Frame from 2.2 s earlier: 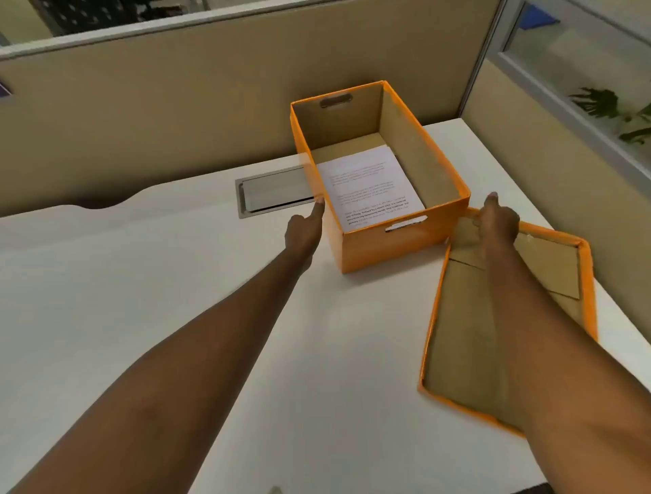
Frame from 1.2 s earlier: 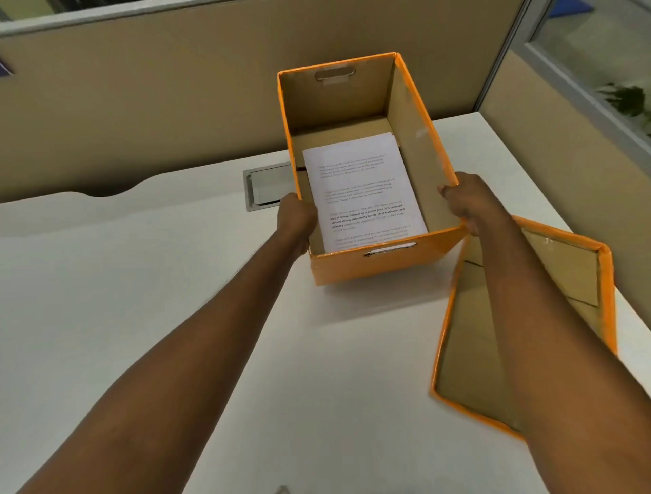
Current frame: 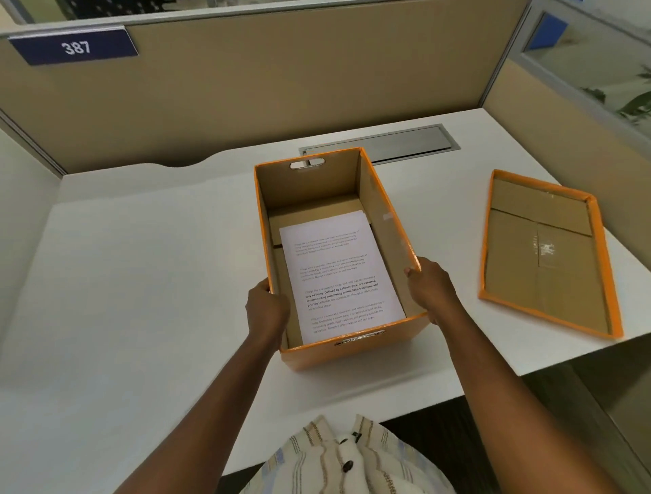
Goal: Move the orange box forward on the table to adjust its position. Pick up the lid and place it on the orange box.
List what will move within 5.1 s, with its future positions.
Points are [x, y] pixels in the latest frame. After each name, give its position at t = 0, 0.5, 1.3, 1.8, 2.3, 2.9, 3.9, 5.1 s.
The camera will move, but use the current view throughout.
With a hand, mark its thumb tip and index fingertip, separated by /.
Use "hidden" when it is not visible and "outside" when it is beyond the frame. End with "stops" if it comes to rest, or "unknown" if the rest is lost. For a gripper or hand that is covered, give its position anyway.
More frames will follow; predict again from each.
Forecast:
orange cardboard box: [336, 260] [337, 269] [366, 353] stops
orange box lid: [546, 252] [546, 252] [546, 252] [549, 250] [542, 239] [533, 154] [370, 168] [337, 235]
left hand: [279, 298]/[290, 286] [312, 273]/[281, 255] [498, 274]/[476, 270] [500, 271]/[483, 269] [472, 272]/[479, 273] [510, 168]/[480, 181] [324, 159]/[320, 153] [287, 234]/[264, 233]
right hand: [410, 267]/[408, 263] [405, 263]/[410, 282] [554, 267]/[571, 269] [587, 290]/[612, 293] [606, 260]/[602, 264] [610, 173]/[600, 166] [460, 170]/[475, 169] [399, 229]/[413, 226]

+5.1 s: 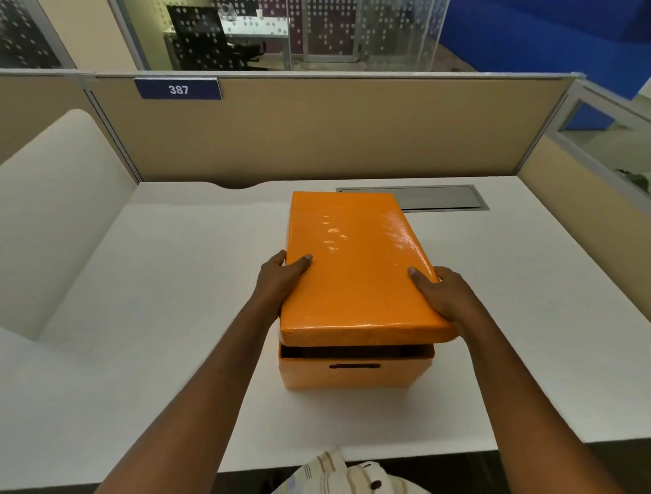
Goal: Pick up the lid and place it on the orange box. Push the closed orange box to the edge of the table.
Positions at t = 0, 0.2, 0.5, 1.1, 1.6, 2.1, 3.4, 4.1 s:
orange cardboard box: [354, 367] [354, 367] [354, 367] [354, 367] [354, 367] [354, 367] [354, 367] [381, 342]
orange box lid: [356, 267] [356, 271] [356, 273] [354, 278] [353, 283] [352, 283] [350, 285] [361, 282]
left hand: [311, 255]/[292, 252] [313, 258]/[293, 256] [311, 259]/[293, 261] [309, 273]/[290, 267] [310, 280]/[294, 274] [310, 284]/[293, 277] [306, 261]/[289, 245] [281, 294]/[289, 284]
right hand: [411, 268]/[428, 271] [410, 273]/[426, 275] [409, 273]/[426, 276] [405, 286]/[423, 286] [407, 295]/[422, 293] [408, 301]/[419, 297] [389, 269]/[409, 249] [440, 302]/[425, 287]

